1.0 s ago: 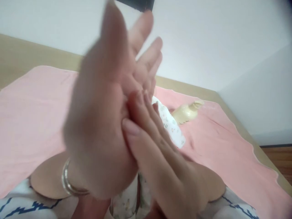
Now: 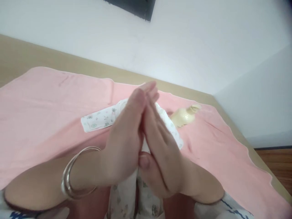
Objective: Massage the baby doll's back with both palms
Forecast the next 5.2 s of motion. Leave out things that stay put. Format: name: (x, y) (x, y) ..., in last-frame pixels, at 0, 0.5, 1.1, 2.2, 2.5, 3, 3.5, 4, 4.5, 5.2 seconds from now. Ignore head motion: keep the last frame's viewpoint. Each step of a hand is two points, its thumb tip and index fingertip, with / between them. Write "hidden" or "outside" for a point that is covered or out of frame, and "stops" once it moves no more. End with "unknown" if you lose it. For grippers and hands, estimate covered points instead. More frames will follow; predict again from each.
left hand: (139, 90)/(159, 87) (134, 104)/(139, 101) (134, 106)/(139, 106) (135, 107)/(140, 105) (135, 107)/(140, 105) (142, 114)/(141, 106) (139, 108)/(139, 106) (142, 113)/(140, 106) (141, 112)/(142, 109) (143, 117)/(146, 111)
right hand: (135, 159)/(135, 101) (147, 118)/(138, 108) (138, 120)/(136, 108) (141, 122)/(145, 110) (140, 118)/(141, 105) (145, 112)/(150, 102) (144, 119)/(150, 109) (147, 111)/(151, 104) (147, 117)/(150, 108) (147, 111)/(148, 106)

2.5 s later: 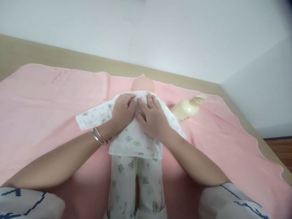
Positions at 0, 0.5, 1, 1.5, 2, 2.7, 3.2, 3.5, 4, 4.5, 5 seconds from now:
left hand: (132, 101)/(137, 99) (139, 109)/(139, 100) (136, 102)/(136, 100) (139, 107)/(137, 100) (138, 106)/(139, 103) (140, 112)/(143, 105) (138, 105)/(137, 98) stops
right hand: (137, 113)/(138, 99) (143, 106)/(148, 95) (141, 114)/(148, 103) (145, 105)/(149, 97) (144, 111)/(148, 102) (144, 105)/(146, 99) (143, 110)/(143, 101) (145, 108)/(145, 97) stops

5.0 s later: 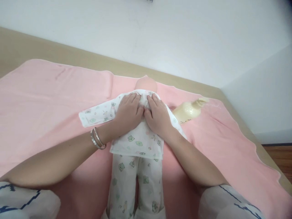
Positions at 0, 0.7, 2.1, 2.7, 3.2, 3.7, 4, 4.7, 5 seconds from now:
left hand: (140, 105)/(139, 97) (140, 102)/(139, 105) (140, 103)/(139, 98) (140, 103)/(138, 96) (139, 104)/(139, 97) (139, 104)/(139, 100) (139, 104)/(138, 97) stops
right hand: (147, 108)/(148, 97) (144, 114)/(148, 102) (147, 106)/(151, 96) stops

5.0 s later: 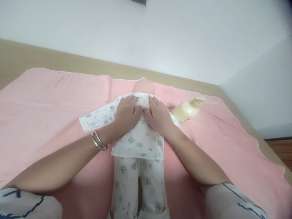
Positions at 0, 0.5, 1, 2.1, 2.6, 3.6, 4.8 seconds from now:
left hand: (139, 105)/(138, 99) (139, 105)/(138, 99) (141, 112)/(143, 108) (142, 110)/(140, 101) (142, 107)/(138, 98) stops
right hand: (146, 108)/(149, 98) (146, 108)/(149, 98) (146, 110)/(147, 106) (146, 108)/(147, 107) (148, 104)/(150, 97) (144, 115)/(147, 103) (146, 106)/(149, 96)

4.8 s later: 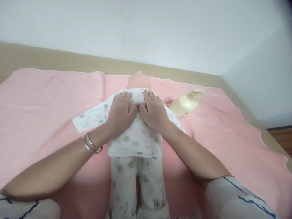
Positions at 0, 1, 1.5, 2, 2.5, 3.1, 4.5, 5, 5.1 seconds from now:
left hand: (135, 103)/(132, 95) (135, 105)/(133, 98) (135, 105)/(132, 96) (134, 104)/(131, 95) (136, 114)/(132, 103) (134, 106)/(134, 99) (133, 104)/(133, 95) stops
right hand: (141, 102)/(144, 92) (140, 109)/(142, 97) (138, 109)/(143, 96) (141, 103)/(145, 92) (140, 106)/(143, 94) (138, 114)/(139, 101) (138, 105)/(139, 93) stops

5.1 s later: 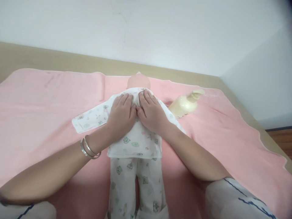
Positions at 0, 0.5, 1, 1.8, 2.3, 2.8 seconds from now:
left hand: (133, 106)/(133, 96) (131, 106)/(133, 98) (130, 105)/(135, 99) (131, 106)/(135, 99) (140, 105)/(139, 93) (178, 71)/(203, 82)
right hand: (139, 107)/(139, 94) (142, 108)/(138, 91) (137, 113)/(132, 99) (138, 112)/(131, 98) (174, 94)/(165, 72) (197, 66)/(183, 74)

